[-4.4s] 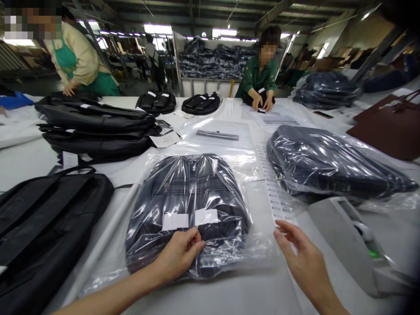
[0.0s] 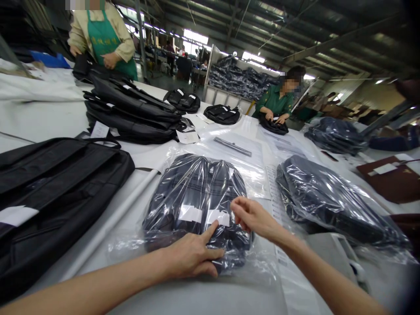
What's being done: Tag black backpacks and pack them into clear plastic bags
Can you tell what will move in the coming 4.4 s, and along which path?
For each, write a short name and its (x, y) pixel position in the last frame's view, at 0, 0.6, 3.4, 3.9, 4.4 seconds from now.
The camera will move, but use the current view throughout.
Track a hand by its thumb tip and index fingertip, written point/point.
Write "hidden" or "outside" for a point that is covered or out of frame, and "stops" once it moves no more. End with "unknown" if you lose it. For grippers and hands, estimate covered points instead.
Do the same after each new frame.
piece of clear tape: (230, 213) (193, 230) hidden hidden hidden
left hand: (216, 275)/(224, 256) (195, 201)/(200, 210) unknown
right hand: (228, 209)/(229, 215) (188, 247)/(191, 250) outside outside (281, 276)/(276, 272)

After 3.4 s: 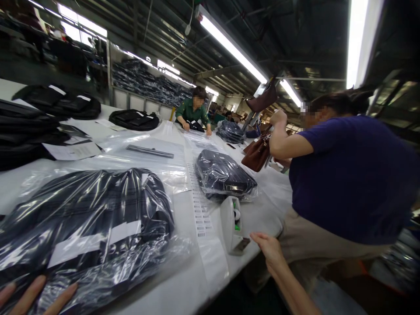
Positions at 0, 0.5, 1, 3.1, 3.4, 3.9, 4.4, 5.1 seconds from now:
black backpack in clear plastic bag: hidden hidden (107, 239) (101, 237) (100, 240) (102, 237) outside (62, 290)
piece of clear tape: (247, 234) (247, 251) hidden hidden hidden hidden hidden hidden
right hand: (249, 234)/(249, 237) (246, 254)/(244, 258) (162, 253)/(164, 252) unknown

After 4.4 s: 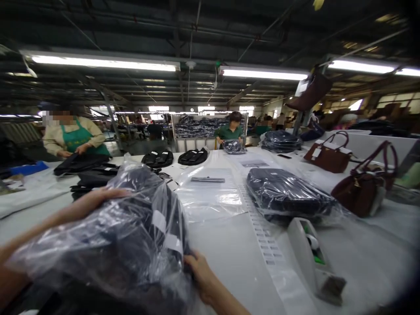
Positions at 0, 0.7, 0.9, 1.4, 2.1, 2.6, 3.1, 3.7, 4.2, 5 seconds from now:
black backpack in clear plastic bag: (115, 249) (179, 280) (177, 278) (173, 258) (173, 258) (173, 258) (173, 258) (164, 259) (166, 254) (172, 234)
small white barcode sticker: hidden hidden hidden hidden (275, 254) (276, 249) (267, 219) (176, 232) (177, 233) (175, 236)
left hand: (135, 184)/(135, 192) (138, 261)/(126, 253) unknown
right hand: (185, 258)/(184, 254) (220, 263)/(219, 258) (224, 263)/(222, 256) (278, 262)/(282, 260) (287, 255)/(281, 243) (280, 248)/(277, 251) (271, 222)/(270, 220) (174, 230)/(179, 234) (178, 231)/(179, 237) (174, 236)/(179, 240)

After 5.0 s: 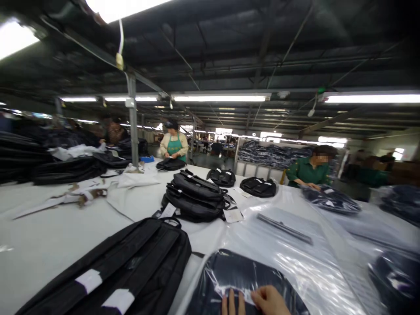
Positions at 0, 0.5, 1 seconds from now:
black backpack in clear plastic bag: (243, 287) (237, 268) (244, 305)
left hand: outside/(257, 308) (250, 286)/(248, 264) outside/(256, 302)

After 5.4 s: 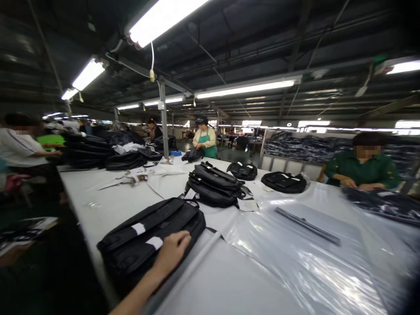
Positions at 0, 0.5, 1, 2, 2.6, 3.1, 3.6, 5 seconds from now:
black backpack with white strap wraps: (151, 243) (159, 238) (158, 232) hidden hidden (285, 307) (280, 298) (268, 291)
black and white hang tags: (190, 195) (190, 195) (190, 195) (190, 195) (286, 240) (289, 234) (302, 251) (287, 292)
left hand: (187, 240)/(188, 237) (143, 212)/(134, 214) (142, 216)/(142, 216) (258, 239)/(252, 243) (291, 248)/(290, 254) (287, 238)/(287, 243) (300, 247)/(293, 246) (303, 264)/(309, 286)

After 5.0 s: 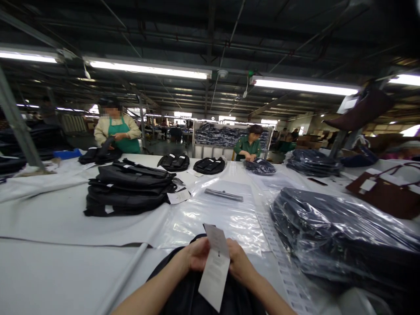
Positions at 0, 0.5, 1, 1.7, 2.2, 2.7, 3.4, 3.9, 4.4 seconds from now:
black backpack with white strap wraps: (194, 289) (206, 291) (200, 307) outside outside (198, 314) (196, 263) (194, 280) outside
black and white hang tags: (215, 265) (212, 268) (210, 270) (215, 300) (196, 289) (214, 288) (213, 268) (212, 257) (214, 290)
right hand: (221, 255)/(217, 256) (220, 240)/(217, 240) (221, 251)/(215, 249) (227, 289)/(216, 282) (228, 280)/(222, 274) (230, 281)/(234, 254) (216, 244)/(215, 242) (220, 252)/(219, 250) (231, 276)/(236, 265)

